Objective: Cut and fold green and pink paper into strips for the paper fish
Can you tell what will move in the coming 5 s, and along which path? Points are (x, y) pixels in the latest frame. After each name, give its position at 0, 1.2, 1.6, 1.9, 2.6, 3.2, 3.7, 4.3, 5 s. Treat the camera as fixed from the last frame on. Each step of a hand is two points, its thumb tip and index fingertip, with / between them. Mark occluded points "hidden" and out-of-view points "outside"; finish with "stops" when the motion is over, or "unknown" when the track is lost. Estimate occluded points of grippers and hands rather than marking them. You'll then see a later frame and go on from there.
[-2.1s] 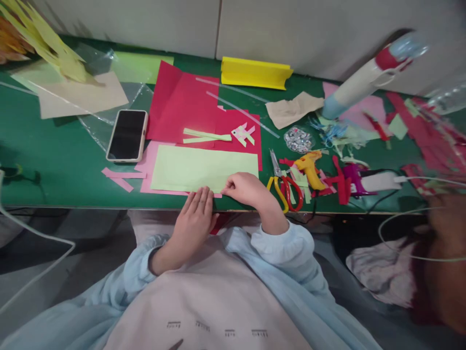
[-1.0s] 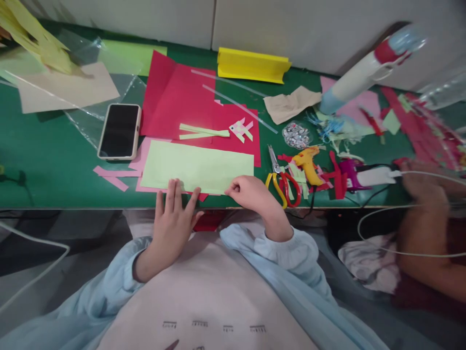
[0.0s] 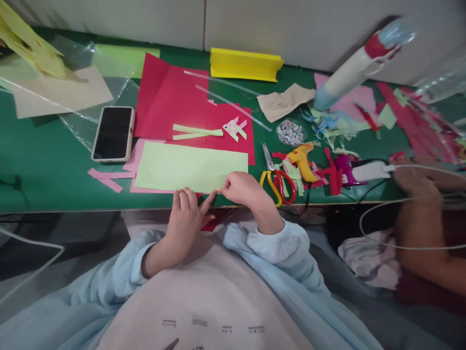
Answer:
left hand: (208, 213)/(216, 189) (217, 215)/(212, 193) (216, 215)/(216, 194) (216, 216)/(216, 194) (218, 217)/(222, 196) (223, 220)/(224, 198) (223, 219)/(231, 199) (223, 221)/(233, 201) (226, 218)/(239, 200)
right hand: (221, 190)/(226, 194) (234, 195)/(238, 201) (234, 195)/(238, 200) (235, 195)/(238, 199) (240, 197)/(245, 203) (241, 200)/(244, 206) (242, 199)/(246, 206) (251, 204)/(253, 206) (254, 212)/(246, 212)

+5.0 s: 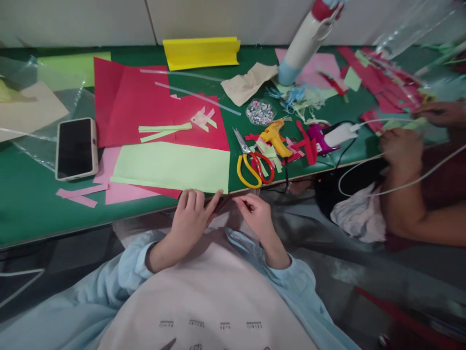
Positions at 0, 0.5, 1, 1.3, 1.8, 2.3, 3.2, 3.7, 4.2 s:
light green paper sheet: (173, 167) (180, 171) (180, 172) (180, 169) (177, 166) (174, 168) (161, 175) stops
left hand: (211, 210)/(220, 190) (193, 217)/(196, 199) (151, 209)/(138, 190) (149, 211)/(134, 190) (152, 211)/(134, 190) (145, 209)/(129, 190) (197, 210)/(202, 192) stops
right hand: (236, 199)/(230, 200) (229, 193)/(232, 200) (227, 191)/(236, 197) (228, 186)/(236, 190) (225, 183)/(233, 183) (223, 183)/(230, 186) (215, 185)/(219, 190) (216, 181)/(219, 189) (216, 181)/(219, 189)

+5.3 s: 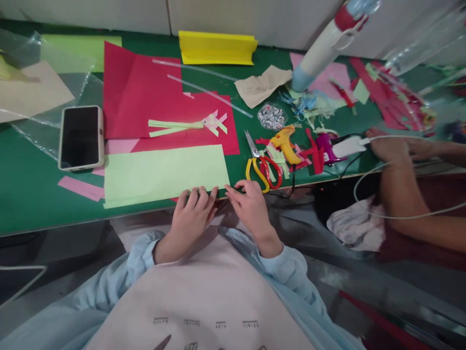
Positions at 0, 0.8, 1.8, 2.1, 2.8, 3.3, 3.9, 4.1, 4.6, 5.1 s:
light green paper sheet: (166, 175) (167, 175) (168, 174) (168, 175) (168, 175) (171, 174) (169, 177) (162, 183) (177, 205) (192, 196)
left hand: (212, 207)/(216, 188) (208, 208)/(216, 190) (143, 217)/(146, 197) (126, 224)/(126, 202) (115, 230)/(113, 208) (103, 221)/(99, 204) (107, 207)/(111, 206) (91, 202)/(91, 198) (100, 193)/(115, 187) (140, 187)/(148, 189)
right hand: (228, 193)/(224, 186) (229, 199)/(225, 187) (228, 193)/(225, 187) (225, 191)/(227, 193) (225, 189)/(227, 195) (226, 188)/(228, 189) (175, 200)/(180, 198) (175, 193)/(183, 194) (182, 177)/(183, 180) (161, 174)/(162, 175)

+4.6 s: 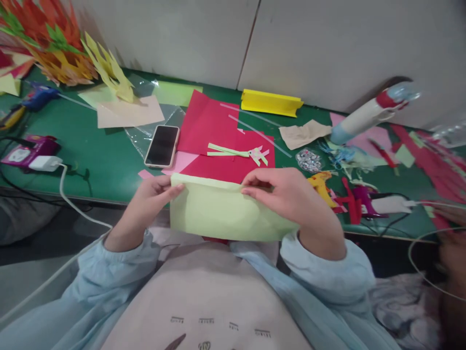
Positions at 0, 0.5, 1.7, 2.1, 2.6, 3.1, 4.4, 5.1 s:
light green paper sheet: (233, 210) (235, 209) (228, 207) (227, 213) (226, 219) (224, 219) stops
left hand: (184, 186)/(187, 185) (202, 189)/(201, 193) (197, 195)/(196, 195) (196, 203)/(199, 200) (197, 204)/(196, 202) (197, 207)/(196, 204) (204, 195)/(203, 197) (207, 195)/(203, 196)
right hand: (244, 189)/(243, 192) (214, 184)/(213, 185) (222, 192)/(215, 194) (215, 211)/(210, 209) (211, 215)/(211, 214) (212, 213)/(213, 215) (207, 201)/(206, 204) (208, 199)/(206, 202)

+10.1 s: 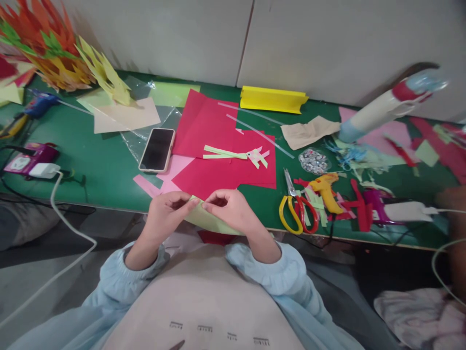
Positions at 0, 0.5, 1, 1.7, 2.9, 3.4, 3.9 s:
light green paper sheet: (216, 219) (218, 217) (216, 218) (213, 222) (215, 225) (220, 197) (207, 193)
left hand: (197, 200)/(193, 206) (189, 197)/(186, 199) (173, 190)/(170, 191) (171, 196)/(168, 194) (165, 233)/(165, 235) (208, 216)/(209, 220) (209, 207)/(206, 208)
right hand: (201, 205)/(204, 209) (207, 212)/(206, 211) (228, 207)/(228, 207) (233, 206)/(231, 205) (223, 232)/(222, 222) (227, 201)/(227, 209) (216, 217)/(217, 207)

